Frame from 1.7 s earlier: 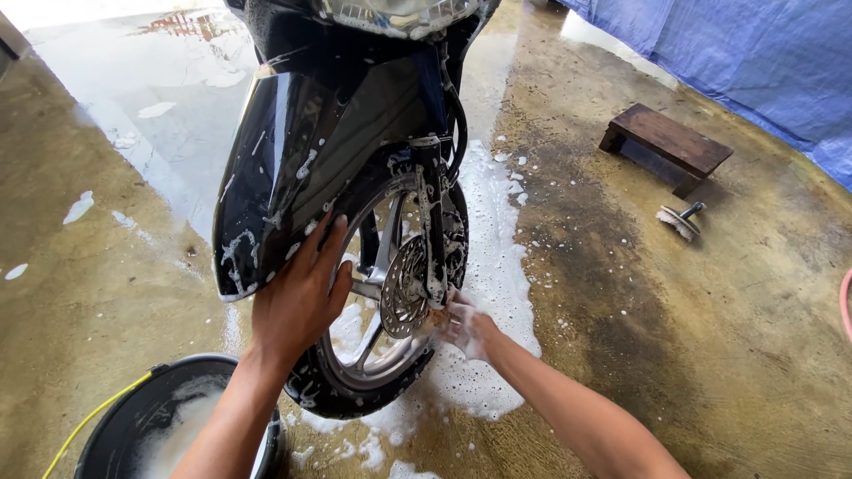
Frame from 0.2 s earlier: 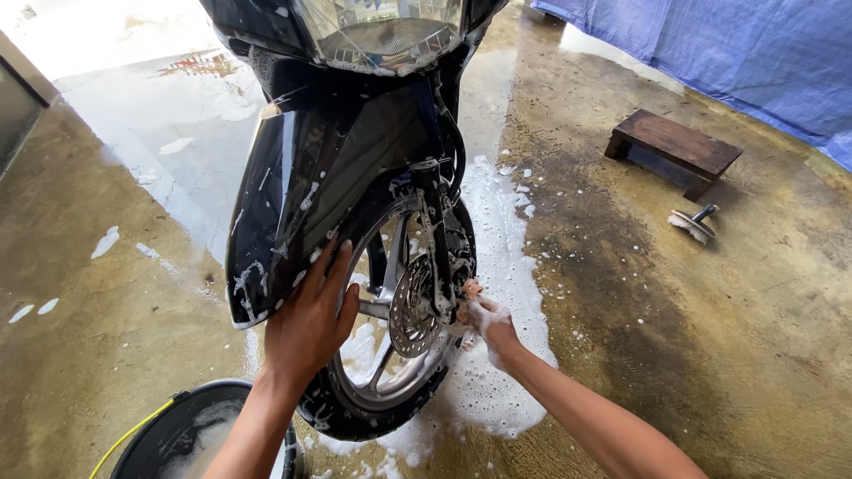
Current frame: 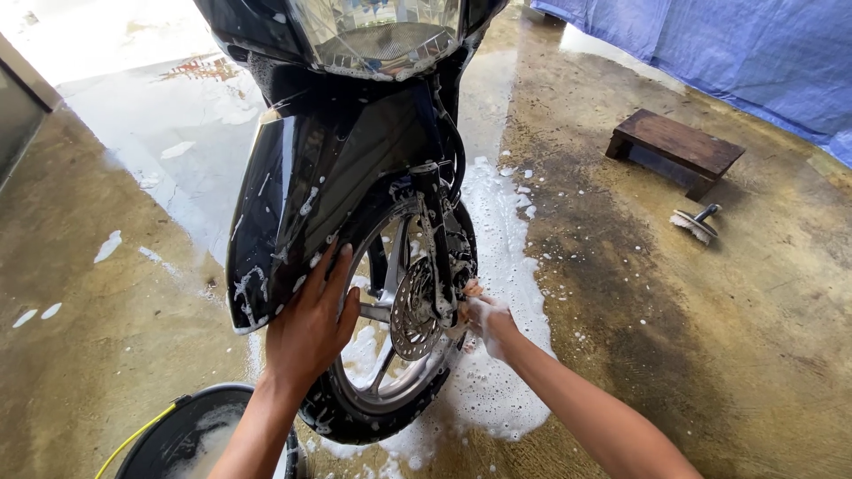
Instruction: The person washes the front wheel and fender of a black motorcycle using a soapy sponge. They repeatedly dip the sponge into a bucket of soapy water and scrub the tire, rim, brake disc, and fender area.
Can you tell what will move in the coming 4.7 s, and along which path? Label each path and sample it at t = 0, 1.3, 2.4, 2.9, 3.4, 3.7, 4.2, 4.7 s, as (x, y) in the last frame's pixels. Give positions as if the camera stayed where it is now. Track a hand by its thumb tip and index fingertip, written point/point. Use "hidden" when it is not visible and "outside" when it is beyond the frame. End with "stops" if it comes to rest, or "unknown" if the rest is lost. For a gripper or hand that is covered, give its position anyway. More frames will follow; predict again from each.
orange soapy sponge cloth: (470, 302) (474, 282) (468, 267) (471, 276) (472, 273) (470, 275) (498, 259) (477, 294)
right hand: (468, 301)/(466, 295) (474, 288)/(476, 266) (456, 274)/(464, 250) (462, 294)/(464, 272) (472, 263)/(473, 261) (469, 288)/(472, 274) (500, 251)/(499, 240) (481, 288)/(474, 275)

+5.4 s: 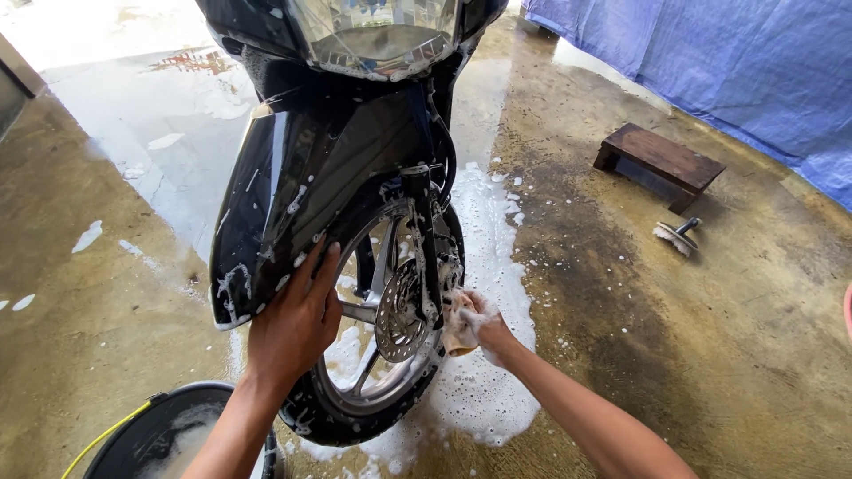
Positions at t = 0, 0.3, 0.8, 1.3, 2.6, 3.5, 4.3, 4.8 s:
orange soapy sponge cloth: (458, 325) (458, 269) (450, 274) (451, 288) (443, 248) (446, 259) stops
right hand: (462, 317)/(455, 294) (468, 290)/(461, 262) (454, 295)/(443, 270) (444, 299)/(442, 277) (439, 242)/(429, 219) (457, 269)/(447, 258) (451, 267)/(441, 248) (446, 253)/(440, 248)

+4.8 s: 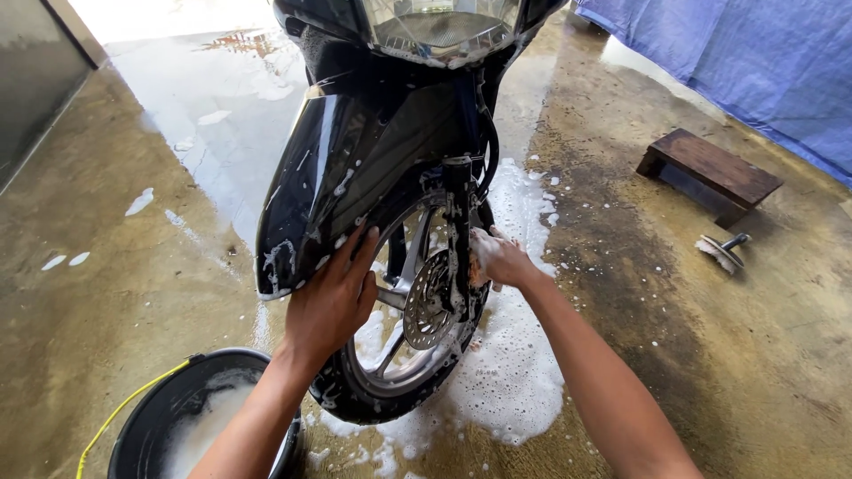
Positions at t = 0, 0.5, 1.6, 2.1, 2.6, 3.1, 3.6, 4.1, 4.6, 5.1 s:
orange soapy sponge cloth: (478, 261) (476, 265) (486, 272) (488, 260) (489, 273) (487, 252) (492, 260) (485, 248) (499, 258) (494, 276)
right hand: (478, 249)/(472, 244) (476, 268)/(470, 252) (491, 272)/(483, 262) (492, 236)/(479, 251) (489, 279)/(488, 264) (492, 245)/(481, 243) (492, 263)/(486, 266) (491, 228)/(488, 235) (505, 257)/(497, 253) (501, 265)/(491, 261)

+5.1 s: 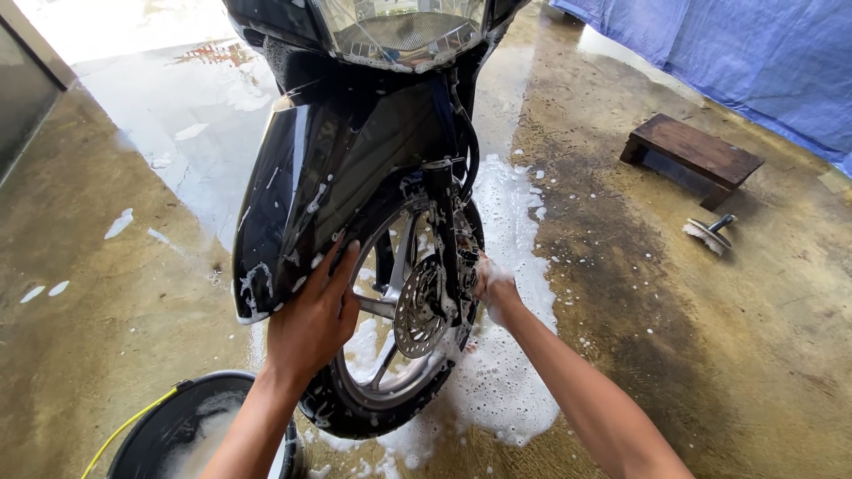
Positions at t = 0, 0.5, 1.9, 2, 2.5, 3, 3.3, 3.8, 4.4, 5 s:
orange soapy sponge cloth: (482, 275) (477, 304) (426, 343) (425, 343) (419, 295) (421, 324) (416, 279) (424, 329) (413, 345) (412, 285)
right hand: (488, 265)/(478, 261) (478, 303)/(472, 298) (427, 349)/(430, 340) (427, 346)/(434, 338) (418, 292)/(424, 284) (424, 311)/(431, 305) (425, 263)/(424, 259) (436, 339)/(437, 326) (415, 345)/(417, 332) (411, 296)/(405, 285)

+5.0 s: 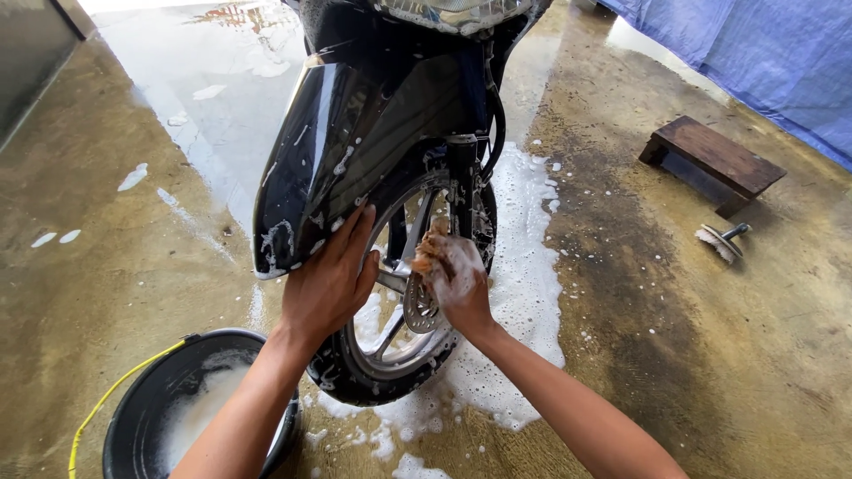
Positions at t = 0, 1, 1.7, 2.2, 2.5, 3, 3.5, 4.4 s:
orange soapy sponge cloth: (430, 253) (436, 224) (447, 156) (454, 232) (450, 164) (465, 233) (459, 169) (427, 294)
left hand: (372, 253)/(373, 210) (371, 250)/(372, 208) (371, 248)/(371, 206) (372, 248)/(374, 207) (371, 250)/(371, 208) (374, 252)/(374, 211) (374, 248)/(375, 208) (343, 285)/(349, 244)
right hand: (428, 264)/(423, 252) (451, 219)/(451, 223) (457, 162)/(453, 132) (451, 253)/(447, 224) (440, 197)/(441, 160) (469, 254)/(468, 243) (455, 173)/(471, 163) (448, 275)/(420, 283)

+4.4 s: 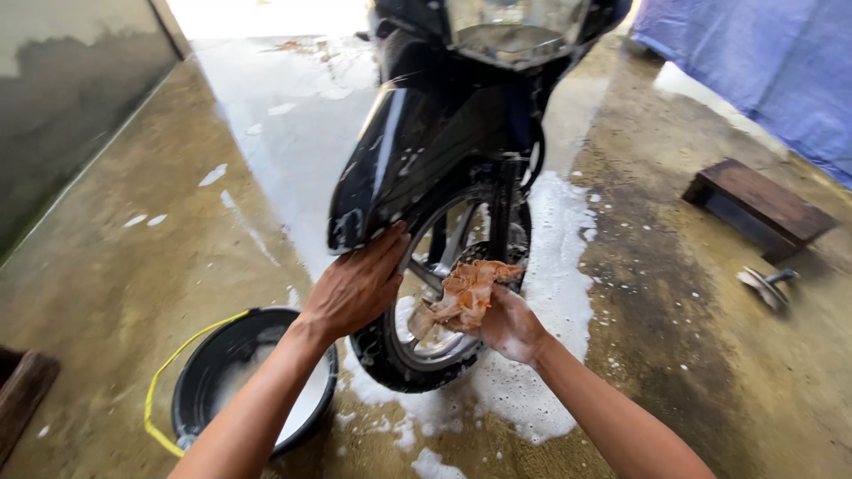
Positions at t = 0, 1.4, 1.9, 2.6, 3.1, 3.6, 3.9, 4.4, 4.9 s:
orange soapy sponge cloth: (466, 294) (244, 356) (260, 358) (254, 350) (250, 344) (258, 349) (285, 346) (256, 351) hidden
left hand: (395, 274)/(405, 240) (221, 352)/(223, 340) (207, 354)/(207, 344) (196, 374)/(216, 364) (201, 374)/(218, 364) stops
right hand: (487, 278)/(460, 283) (233, 366)/(250, 348) (263, 343)/(261, 334) (335, 398)/(334, 394) (255, 361)/(260, 354) (264, 359)/(284, 350) (311, 381)/(308, 372) (247, 349)/(261, 340) (288, 386)/(302, 378)

